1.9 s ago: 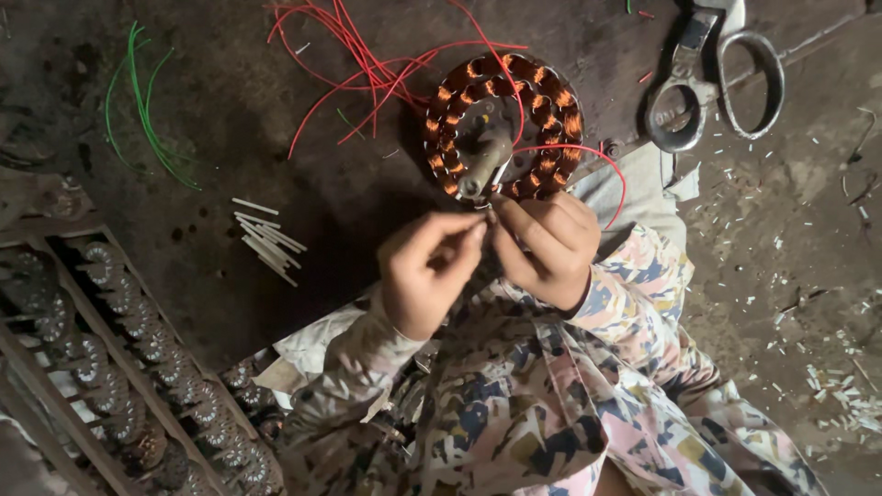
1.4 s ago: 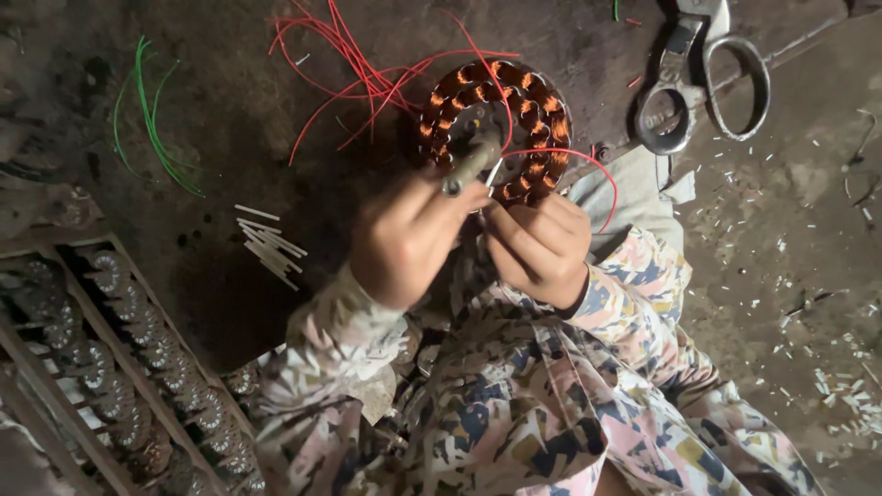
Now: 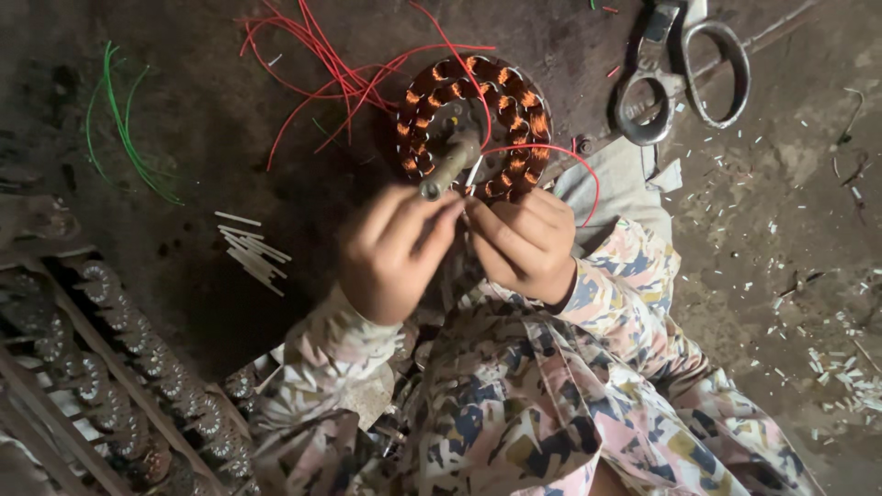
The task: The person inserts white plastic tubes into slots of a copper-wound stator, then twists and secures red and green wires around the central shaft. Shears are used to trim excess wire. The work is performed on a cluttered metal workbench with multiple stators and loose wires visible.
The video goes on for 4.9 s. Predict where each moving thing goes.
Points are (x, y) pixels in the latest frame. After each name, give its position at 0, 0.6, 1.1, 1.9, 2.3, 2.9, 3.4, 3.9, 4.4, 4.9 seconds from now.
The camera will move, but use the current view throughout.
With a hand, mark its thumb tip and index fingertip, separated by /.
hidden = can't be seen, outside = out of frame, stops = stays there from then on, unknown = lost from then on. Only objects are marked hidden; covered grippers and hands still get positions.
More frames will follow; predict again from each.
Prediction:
left hand: (451, 206)/(443, 195) (461, 242)/(455, 229) (448, 204)/(447, 192) (454, 235)/(449, 218) (455, 216)/(452, 204) (462, 235)/(455, 222) (462, 245)/(455, 231) (453, 222)/(450, 206) (454, 225)/(447, 209) (464, 245)/(456, 233)

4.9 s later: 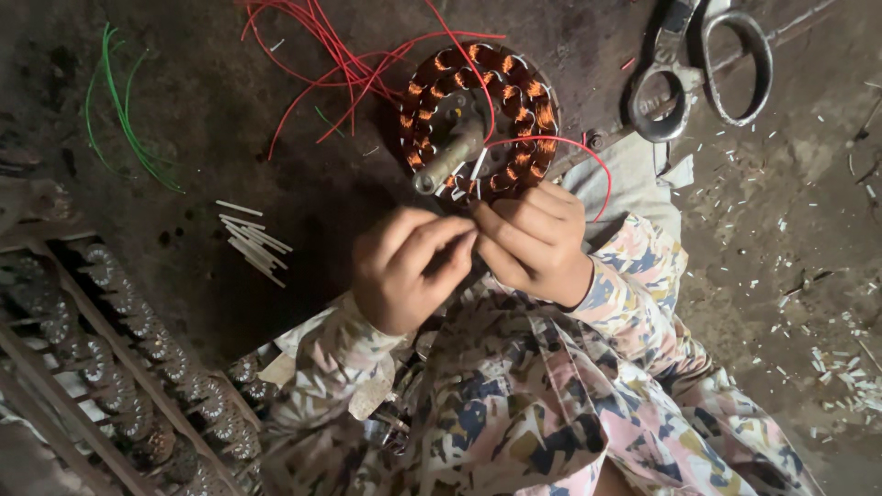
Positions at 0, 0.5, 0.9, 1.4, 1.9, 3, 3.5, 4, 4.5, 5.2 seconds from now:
left hand: (468, 235)/(461, 223) (467, 239)/(459, 222) (452, 216)/(444, 201) (454, 218)/(448, 203) (443, 229)/(446, 217) (439, 206)/(430, 189) (459, 230)/(447, 215) (447, 204)/(436, 189) (454, 211)/(443, 197) (452, 208)/(440, 187)

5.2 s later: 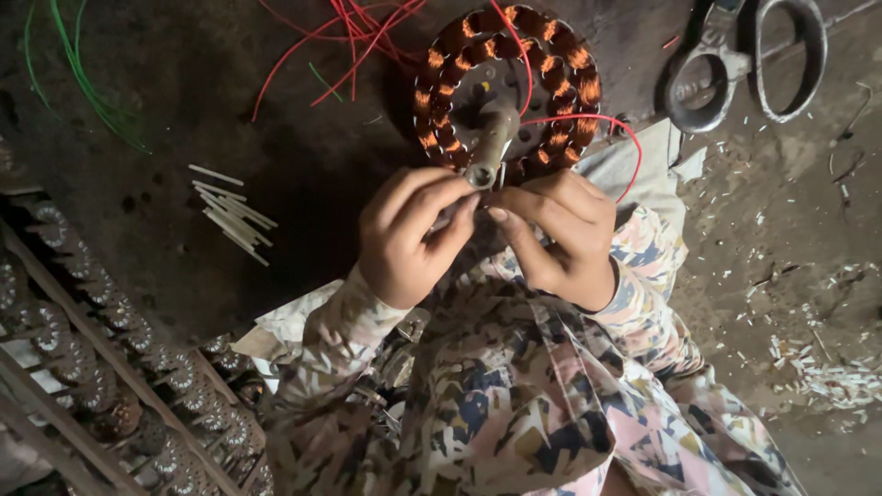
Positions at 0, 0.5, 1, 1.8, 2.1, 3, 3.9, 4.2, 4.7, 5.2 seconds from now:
large metal shears: (735, 26) (735, 26) (750, 57) (598, 265) (591, 260) (591, 261) (778, 4) stops
green lead wire: hidden (520, 193) (517, 195) (513, 185) (511, 183) (510, 187) (513, 197) (521, 201) (550, 209) (537, 228)
left hand: (474, 197)/(469, 172) (472, 208)/(468, 187) (467, 204)/(463, 191) (469, 200)/(463, 187) (468, 199)/(459, 186) (470, 202)/(464, 187) (479, 192)/(471, 176) (481, 191)/(476, 177) (483, 196)/(487, 181) (490, 194)/(490, 170)
right hand: (500, 211)/(500, 195) (611, 171)/(622, 158) (731, 131)/(750, 118) (591, 322)/(626, 285) (583, 314)/(626, 282) (582, 309)/(622, 290) (621, 186)/(625, 192) (525, 215)/(540, 198) (572, 233)/(585, 223) (563, 277)/(564, 254)

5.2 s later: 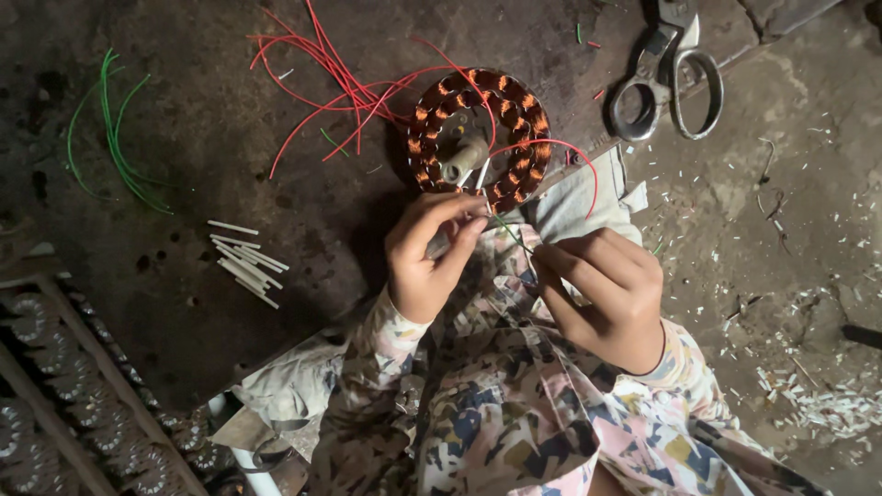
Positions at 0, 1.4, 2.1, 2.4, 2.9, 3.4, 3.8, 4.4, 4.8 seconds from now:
copper-wound stator with shaft: (478, 139) (478, 139) (476, 152) (484, 150) (484, 154) (487, 150) (489, 153) (482, 152) (480, 150)
white plastic tube: hidden hidden hidden (529, 234) (514, 238) (512, 232) (511, 228) (510, 224) (516, 222)
left hand: (477, 220)/(474, 198) (475, 226)/(488, 210) (474, 225)/(477, 210) (483, 228)/(486, 211) (486, 230)/(487, 216) (491, 227)/(487, 212) (485, 227)/(475, 207) (483, 220)/(488, 197) (485, 219)/(490, 202)
right hand: (548, 277)/(542, 251) (557, 250)/(566, 239) (558, 244)/(563, 228) (537, 245)/(541, 222) (527, 244)/(532, 229) (521, 237)/(522, 221) (526, 239)/(526, 225) (531, 230)/(535, 223) (534, 231)/(542, 221)

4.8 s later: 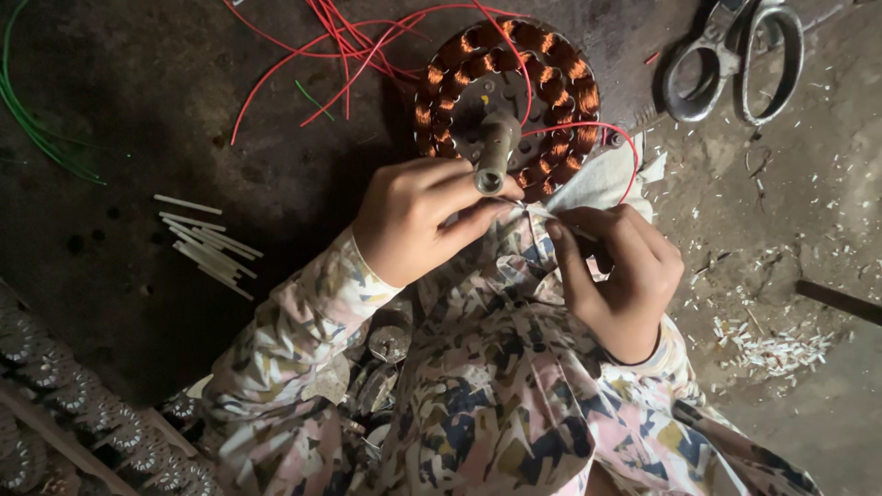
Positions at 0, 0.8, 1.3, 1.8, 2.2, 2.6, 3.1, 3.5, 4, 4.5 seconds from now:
copper-wound stator with shaft: (506, 110) (500, 108) (514, 112) (511, 117) (514, 115) (515, 117) (509, 115) (510, 114) (518, 119) (520, 131)
green lead wire: hidden hidden hidden hidden hidden (593, 267) (523, 309) (531, 304) (520, 281) (512, 271)
white plastic tube: (537, 211) (545, 213) (546, 220) (536, 220) (527, 213) (536, 223) (506, 226) (510, 230) stops
left hand: (503, 207)/(514, 188) (494, 201)/(514, 185) (498, 202)/(522, 185) (492, 202)/(518, 178) (495, 200)/(509, 179) (490, 194)/(509, 176) (487, 190)/(506, 174) (487, 190)/(510, 173) (484, 186)/(516, 161) (490, 195)/(521, 174)
right hand: (557, 225)/(571, 217) (553, 221)/(565, 221) (560, 232)/(573, 230) (558, 241)/(568, 240) (548, 236)/(557, 226) (616, 293)/(628, 275) (552, 284)/(545, 270) (547, 272)/(549, 264) (538, 268)/(527, 248) (521, 266)/(518, 247)

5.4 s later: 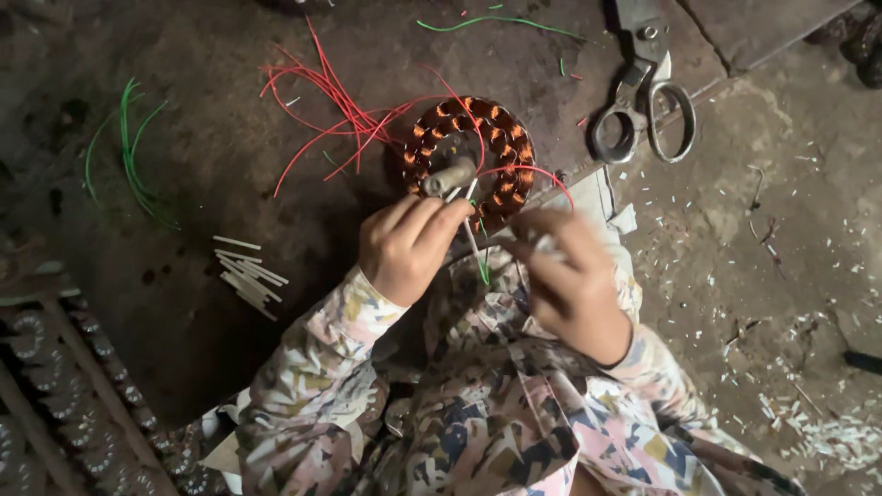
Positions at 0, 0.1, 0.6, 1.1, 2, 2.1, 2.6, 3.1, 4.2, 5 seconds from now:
copper-wound stator with shaft: (469, 163) (467, 160) (459, 144) (465, 156) (462, 151) stops
green lead wire: (485, 269) (480, 270) (474, 178) (505, 175) (532, 157) (530, 160) (534, 155) (514, 168) (532, 155) (526, 112)
white plastic tube: (471, 238) (467, 240) (474, 218) (461, 227) (441, 202) (437, 201) (446, 203) hidden (454, 195) (458, 179)
left hand: (455, 217)/(464, 201) (449, 217)/(463, 201) (458, 222)/(452, 193) (454, 234)/(447, 220) (445, 217)/(440, 209) (443, 217)/(436, 212) (445, 221)/(440, 214) (439, 207)/(432, 205) (442, 218)/(435, 208) (441, 206)/(434, 198)
right hand: (528, 266)/(501, 233) (533, 229)/(516, 202) (483, 185)/(488, 172) (505, 191)/(516, 186) (538, 179)/(539, 183) (534, 183)/(533, 188) (538, 182)/(539, 188) (520, 198)/(527, 196) (546, 125)/(552, 144) (549, 69)/(548, 97)

